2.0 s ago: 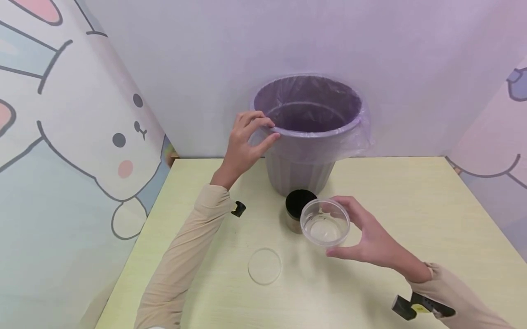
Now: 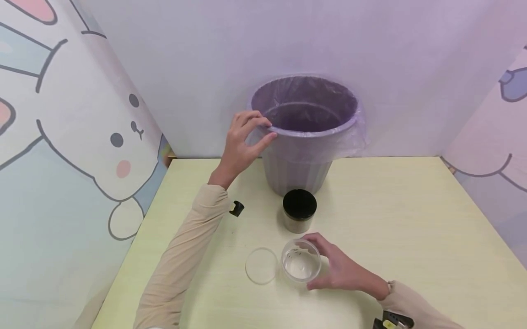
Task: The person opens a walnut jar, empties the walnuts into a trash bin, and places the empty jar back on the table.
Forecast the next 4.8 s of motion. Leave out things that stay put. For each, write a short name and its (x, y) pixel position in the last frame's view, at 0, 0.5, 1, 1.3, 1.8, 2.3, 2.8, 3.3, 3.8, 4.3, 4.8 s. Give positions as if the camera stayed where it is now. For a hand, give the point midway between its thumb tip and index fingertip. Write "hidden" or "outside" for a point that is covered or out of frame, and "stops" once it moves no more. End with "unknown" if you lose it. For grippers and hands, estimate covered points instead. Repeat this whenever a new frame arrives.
left hand: (272, 131) (272, 131) (271, 131) (271, 130) (265, 130) (260, 145) (272, 163) (276, 173) (282, 183) (289, 192) (298, 202)
right hand: (305, 267) (302, 269) (305, 270) (307, 270) (316, 264) (325, 241) (325, 228) (315, 219) (305, 216) (301, 216) (307, 214)

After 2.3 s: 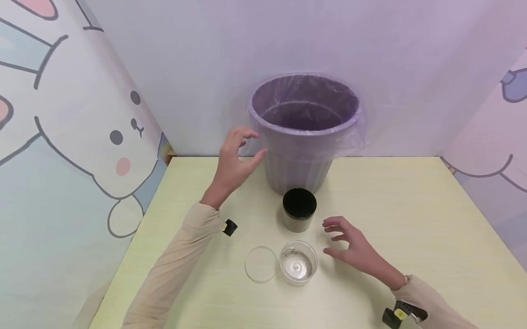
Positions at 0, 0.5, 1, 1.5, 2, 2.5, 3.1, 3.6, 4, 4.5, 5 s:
clear screw-top jar: (299, 215) (299, 215) (299, 215) (299, 215) (300, 215) (306, 212) (313, 210) (313, 214) stops
left hand: (261, 143) (272, 162) (277, 172) (282, 182) (289, 191) (298, 201) (306, 210) (308, 213) (304, 203) (302, 217) (304, 218)
right hand: (325, 240) (325, 227) (315, 218) (305, 215) (301, 215) (307, 213) (310, 211) (310, 215) stops

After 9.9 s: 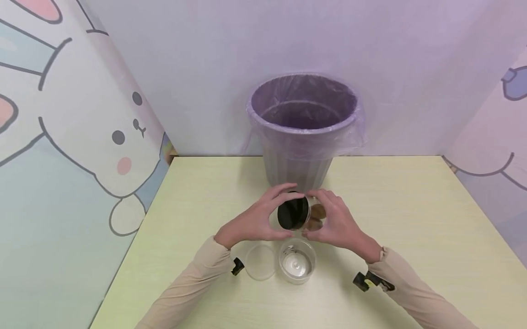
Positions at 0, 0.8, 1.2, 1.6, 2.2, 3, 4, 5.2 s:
clear screw-top jar: (309, 214) (309, 215) (309, 214) (309, 214) (311, 212) (311, 211) (314, 210) (319, 205)
black jar lid: (292, 211) (292, 212) (293, 211) (292, 212) (286, 209) (272, 210) (266, 215) (265, 224)
brown walnuts: (316, 218) (316, 217) (316, 218) (316, 218) (316, 216) (317, 216) (320, 215) (326, 210)
left hand: (299, 218) (299, 216) (299, 213) (297, 219) (294, 212) (279, 213) (273, 217) (273, 226)
right hand: (306, 216) (305, 217) (305, 218) (305, 218) (307, 216) (312, 217) (315, 215) (322, 210)

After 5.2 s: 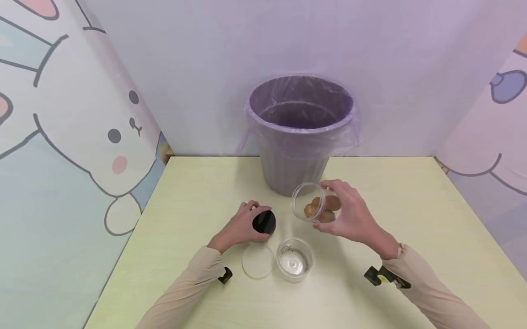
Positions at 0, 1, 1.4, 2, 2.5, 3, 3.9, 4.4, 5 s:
clear screw-top jar: (316, 204) (326, 198) (334, 192) (349, 179) (361, 171) (374, 160) (385, 127) (383, 118) (368, 106)
brown walnuts: (323, 208) (335, 202) (341, 198) (357, 186) (367, 178) (379, 167) (391, 136) (390, 127) (377, 117)
left hand: (270, 225) (268, 218) (259, 193) (246, 168) (247, 154) (247, 142) (256, 126) (270, 128) (269, 128)
right hand: (319, 208) (332, 202) (338, 198) (355, 185) (365, 176) (380, 164) (393, 132) (391, 123) (377, 110)

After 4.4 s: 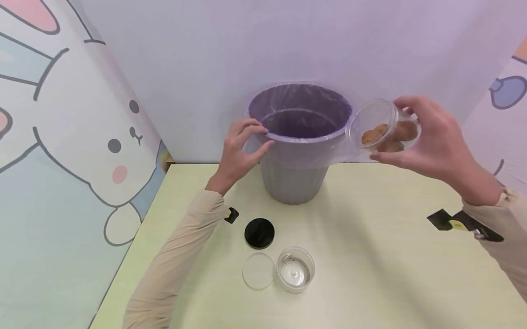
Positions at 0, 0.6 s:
clear screw-top jar: (382, 127) (366, 115)
brown walnuts: (390, 136) (375, 126)
right hand: (390, 132) (376, 119)

